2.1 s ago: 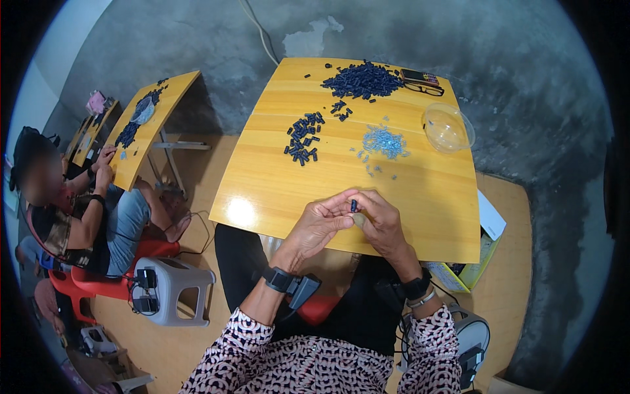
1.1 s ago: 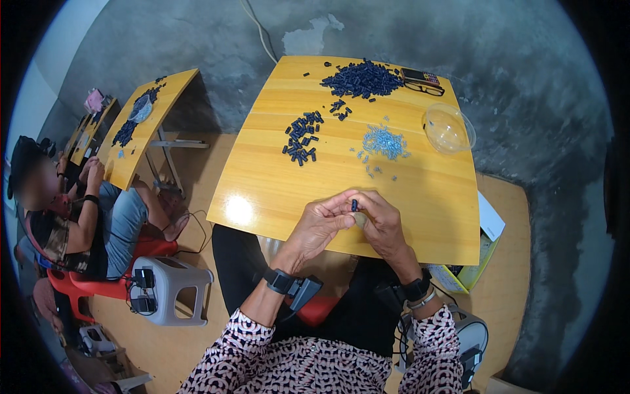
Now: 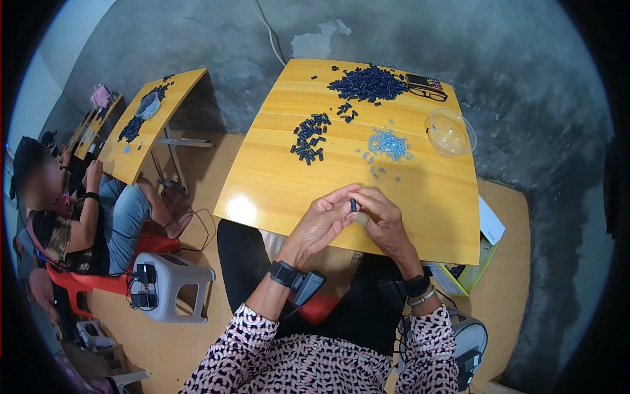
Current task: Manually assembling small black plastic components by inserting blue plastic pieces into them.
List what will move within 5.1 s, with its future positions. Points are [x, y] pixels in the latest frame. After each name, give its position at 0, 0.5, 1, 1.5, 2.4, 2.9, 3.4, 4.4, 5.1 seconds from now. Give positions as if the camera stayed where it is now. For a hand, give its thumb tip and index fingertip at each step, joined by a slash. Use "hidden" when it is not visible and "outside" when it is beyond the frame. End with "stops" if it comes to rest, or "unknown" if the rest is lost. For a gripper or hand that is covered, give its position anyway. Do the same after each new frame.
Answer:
black plastic component: [353, 205] [353, 205] [495, 215] hidden hidden hidden hidden hidden hidden
black plastic component: [322, 139] [322, 139] [322, 139] [322, 139] [322, 139] [324, 138] [349, 173] [342, 191] [341, 193]
left hand: [348, 204]/[358, 186] [348, 202]/[359, 186] [338, 195]/[351, 183] [339, 194]/[351, 183] [333, 192]/[339, 189] [334, 193]/[341, 190] [333, 189]/[339, 179] [334, 191]/[342, 186] unknown
right hand: [353, 216]/[352, 195] [353, 214]/[353, 194] [490, 220]/[497, 207] [505, 242]/[508, 237] [342, 139]/[342, 138] [329, 140]/[332, 139] [358, 179]/[357, 170] [411, 191]/[412, 185] [397, 175]/[399, 173]

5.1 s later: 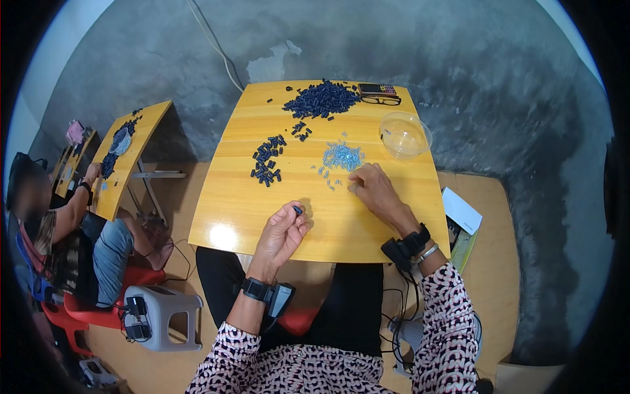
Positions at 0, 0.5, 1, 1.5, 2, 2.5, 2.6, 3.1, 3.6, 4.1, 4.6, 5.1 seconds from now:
small translucent blue plastic piece: [339, 182] [340, 182] [343, 181] [318, 211] [306, 214] stops
right hand: [355, 184]/[357, 182] [344, 185]/[348, 183] [350, 181]/[350, 182] [325, 212]/[325, 208] [312, 218]/[313, 214] [312, 217]/[311, 215] [311, 215]/[309, 216] [314, 218]/[315, 214] [314, 219]/[316, 215] [317, 220]/[318, 216] [312, 220]/[313, 216] [312, 220]/[312, 218]

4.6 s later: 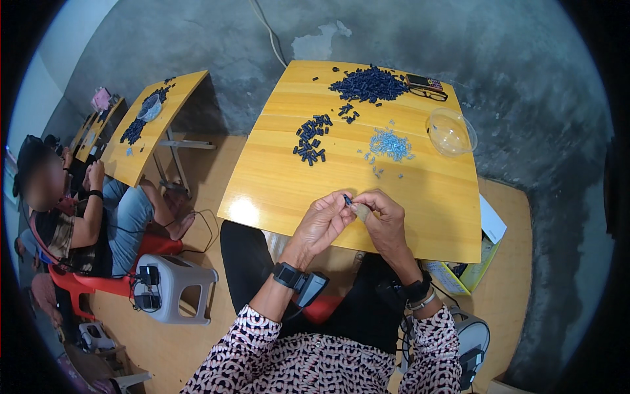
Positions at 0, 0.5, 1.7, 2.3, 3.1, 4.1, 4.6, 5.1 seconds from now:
black plastic component: [348, 200] [350, 200] [341, 195] [341, 194] [338, 195] [336, 190] [337, 194] [341, 196]
small black plastic insert: hidden hidden hidden [357, 115] [355, 118] [360, 175] [351, 194] [354, 200]
left hand: [340, 196]/[351, 194] [343, 197]/[354, 196] [336, 191]/[343, 195] [333, 189]/[341, 192] [330, 191]/[340, 195] [329, 189]/[339, 188] [328, 190]/[340, 187] [331, 193]/[343, 191]
right hand: [354, 206]/[356, 202] [354, 207]/[354, 205] [404, 183]/[403, 181] [402, 159]/[398, 158] [363, 115]/[362, 115] [365, 179]/[367, 170] [361, 199]/[356, 189] [363, 201]/[360, 197]

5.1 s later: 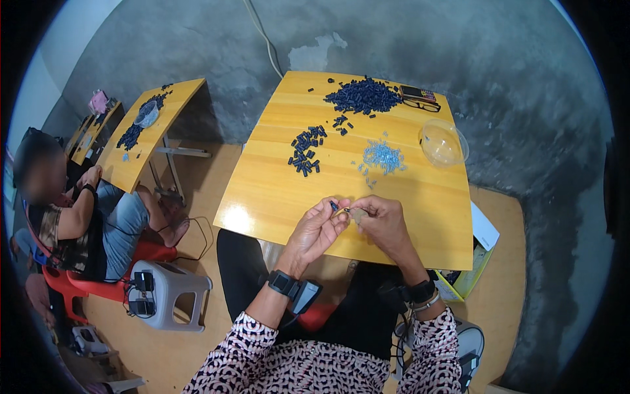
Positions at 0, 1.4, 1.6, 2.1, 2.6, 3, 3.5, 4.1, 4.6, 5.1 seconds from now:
left hand: [326, 203]/[337, 201] [332, 206]/[340, 207] [331, 205]/[340, 204] [333, 204]/[342, 204] [335, 205]/[344, 205] stops
right hand: [357, 211]/[353, 207] [354, 223]/[354, 218] [352, 224]/[355, 218] [351, 225]/[352, 217] [350, 223]/[350, 217] [349, 223]/[349, 216] [349, 223]/[349, 216] [352, 221]/[351, 217] stops

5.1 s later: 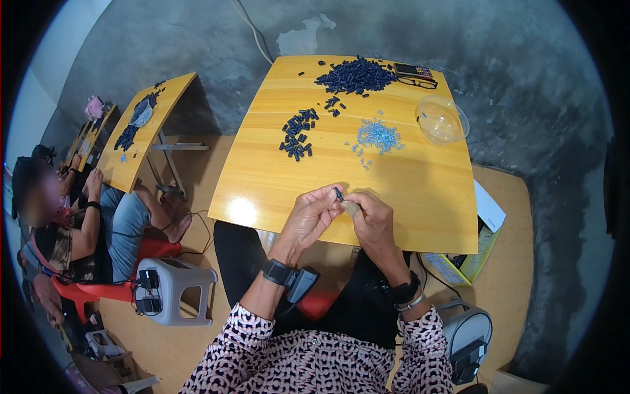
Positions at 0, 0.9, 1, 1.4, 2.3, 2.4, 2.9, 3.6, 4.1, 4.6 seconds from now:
right hand: [349, 204]/[349, 199] [347, 208]/[347, 180] [347, 208]/[347, 179] [347, 210]/[342, 185] [343, 206]/[338, 187] [343, 207]/[339, 188] [343, 210]/[339, 189] [345, 208]/[345, 191] stops

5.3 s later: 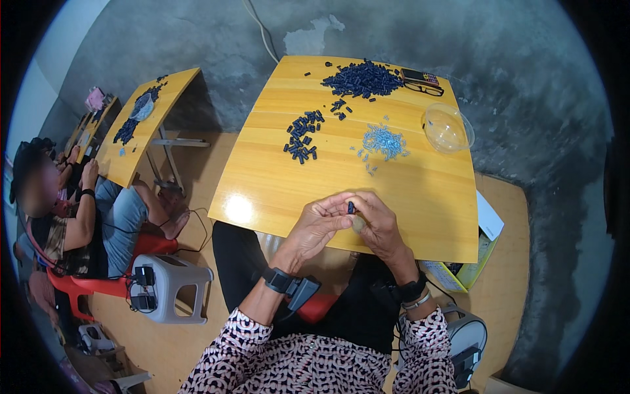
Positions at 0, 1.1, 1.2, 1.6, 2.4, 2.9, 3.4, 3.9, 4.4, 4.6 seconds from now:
black plastic component: [350, 208] [352, 205] [351, 205] [347, 206] [346, 209] [422, 215] hidden hidden hidden hidden
left hand: [350, 221]/[353, 195] [350, 218]/[353, 195] [351, 217]/[353, 195] [342, 205]/[352, 192] [341, 206]/[350, 190] [326, 195]/[338, 183] [324, 194]/[335, 183] [325, 195]/[335, 184] [324, 195]/[330, 193] [325, 195]/[332, 193]
right hand: [351, 217]/[351, 198] [350, 214]/[349, 199] [349, 213]/[349, 198] [349, 215]/[346, 199] [349, 219]/[347, 199] [421, 224]/[424, 208] [507, 232]/[511, 224] [505, 187]/[503, 175] [337, 149]/[337, 146] [322, 153]/[323, 147]

